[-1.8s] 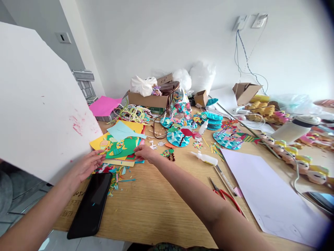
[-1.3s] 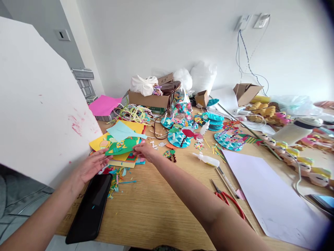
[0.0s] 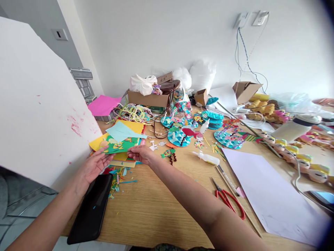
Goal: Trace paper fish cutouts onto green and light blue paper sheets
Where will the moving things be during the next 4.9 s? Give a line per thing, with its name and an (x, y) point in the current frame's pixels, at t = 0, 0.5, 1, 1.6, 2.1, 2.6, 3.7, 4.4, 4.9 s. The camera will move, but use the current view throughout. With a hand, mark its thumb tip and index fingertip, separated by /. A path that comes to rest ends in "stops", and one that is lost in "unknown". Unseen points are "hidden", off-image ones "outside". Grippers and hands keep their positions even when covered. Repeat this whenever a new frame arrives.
green paper sheet: (120, 145) (117, 145) (109, 156) (108, 158) (108, 162) (108, 168) (118, 189) (127, 210) (170, 196)
orange decorated paper fish: hidden hidden (124, 153) (124, 153) (124, 153) (124, 153) (124, 153) (121, 148) (120, 145)
left hand: (106, 155)/(109, 145) (102, 155)/(104, 143) (91, 165)/(95, 154) (90, 173)/(95, 161) (91, 174)/(95, 163) (90, 176)/(88, 160) (92, 186)/(95, 170) (137, 172)/(140, 175) (116, 144)/(118, 145)
right hand: (131, 150)/(128, 150) (126, 146)/(125, 146) (122, 159)/(120, 160) (126, 161)/(124, 162) (126, 164)/(125, 167) (125, 171)/(124, 176) (139, 184)/(134, 179) (150, 194)/(141, 193) (187, 191)/(180, 187)

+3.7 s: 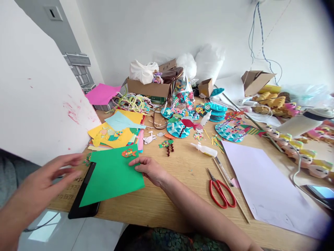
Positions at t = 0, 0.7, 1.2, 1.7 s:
green paper sheet: (114, 174) (122, 192) (164, 183) (179, 177)
orange decorated paper fish: (129, 153) (121, 141) (117, 134) (119, 135)
left hand: (89, 170)/(92, 156) (133, 160)/(136, 162) (114, 133)/(117, 134) (120, 137)/(120, 135)
right hand: (135, 170)/(130, 166) (145, 180)/(135, 179) (181, 179)/(174, 175) (198, 179)/(190, 175)

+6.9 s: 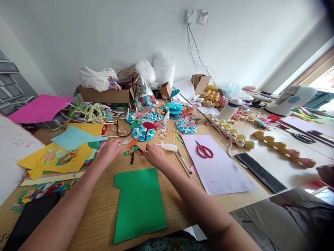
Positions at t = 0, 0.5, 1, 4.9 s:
left hand: (120, 147)/(122, 144) (113, 152)/(112, 151) (118, 147)/(116, 145) (118, 144)/(117, 142)
right hand: (145, 152)/(146, 151) (147, 161)/(145, 164) (147, 162)/(145, 164) (165, 130)/(166, 129)

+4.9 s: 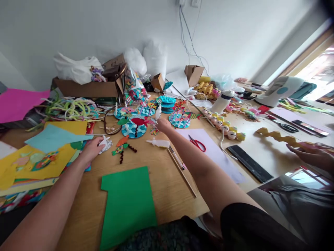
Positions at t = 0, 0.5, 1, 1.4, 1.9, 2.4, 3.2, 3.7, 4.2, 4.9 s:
green paper sheet: (128, 204) (128, 204) (128, 204) (128, 204) (128, 204) (130, 200) (119, 210) (132, 212) (132, 187) (132, 190)
small round white fish cutout: (106, 143) (107, 143) (104, 140) (108, 147) (125, 157) (148, 209) outside (150, 218) (154, 185) (158, 175)
white fork-tailed fish cutout: (104, 142) (104, 142) (101, 140) (103, 143) (106, 151) (105, 154) (105, 154) (105, 154) (105, 154) (106, 151)
white patterned oval fish cutout: (105, 149) (106, 148) (103, 146) (101, 152) (104, 155) stops
left hand: (105, 142)/(105, 139) (107, 144)/(106, 141) (106, 138)/(104, 140) (109, 146)/(108, 143) (109, 149)/(109, 145) (113, 184)/(114, 176) outside/(110, 216) outside/(141, 240) (122, 228)/(134, 219) (101, 159)/(107, 154)
right hand: (157, 125)/(158, 123) (160, 139)/(160, 140) (142, 157)/(140, 158) (111, 140)/(110, 143) (122, 152)/(123, 154) (146, 201)/(147, 205) outside (149, 214)/(153, 209) (156, 181)/(156, 183) (162, 173)/(162, 175)

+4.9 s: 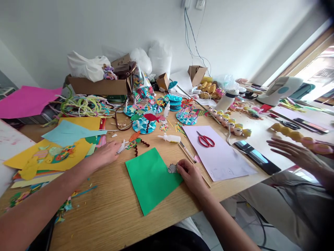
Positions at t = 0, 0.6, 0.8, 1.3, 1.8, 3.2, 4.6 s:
white fork-tailed fish cutout: (122, 146) (115, 138) (114, 137) (153, 188) (157, 196) (154, 201) (160, 196)
left hand: (116, 153)/(121, 149) (116, 145)/(120, 146) (113, 139)/(117, 139) (140, 190)/(151, 182) (148, 199)/(155, 191) (142, 220)/(149, 207) (149, 201)/(161, 200)
right hand: (177, 166)/(177, 169) (179, 164)/(179, 161) (181, 163)/(181, 160) (167, 189)/(162, 180) (160, 198)/(157, 192) (161, 194)/(157, 194) (180, 169)/(178, 168)

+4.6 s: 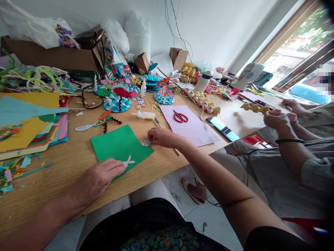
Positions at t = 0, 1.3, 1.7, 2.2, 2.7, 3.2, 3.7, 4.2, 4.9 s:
small round white fish cutout: (146, 143) (138, 155) (139, 156) (139, 154) (144, 135) (142, 136) hidden hidden hidden
white patterned oval fish cutout: (83, 128) (83, 128) (83, 128) (83, 128) (83, 128) (83, 128) (83, 128) (78, 124) (140, 150)
left hand: (114, 171)/(129, 170) (114, 169)/(128, 169) (114, 169)/(128, 169) (112, 171)/(128, 168) (117, 170)/(129, 170) (119, 169)/(129, 170) (121, 169)/(131, 170) (118, 168)/(129, 169) (114, 169)/(130, 162)
right hand: (152, 142)/(150, 142) (140, 152)/(136, 151) (140, 151)/(139, 147) (146, 154)/(143, 151) (150, 138)/(149, 138) (113, 123)/(110, 124) (94, 124)/(91, 122) (91, 121)/(86, 122) (146, 146)/(145, 147)

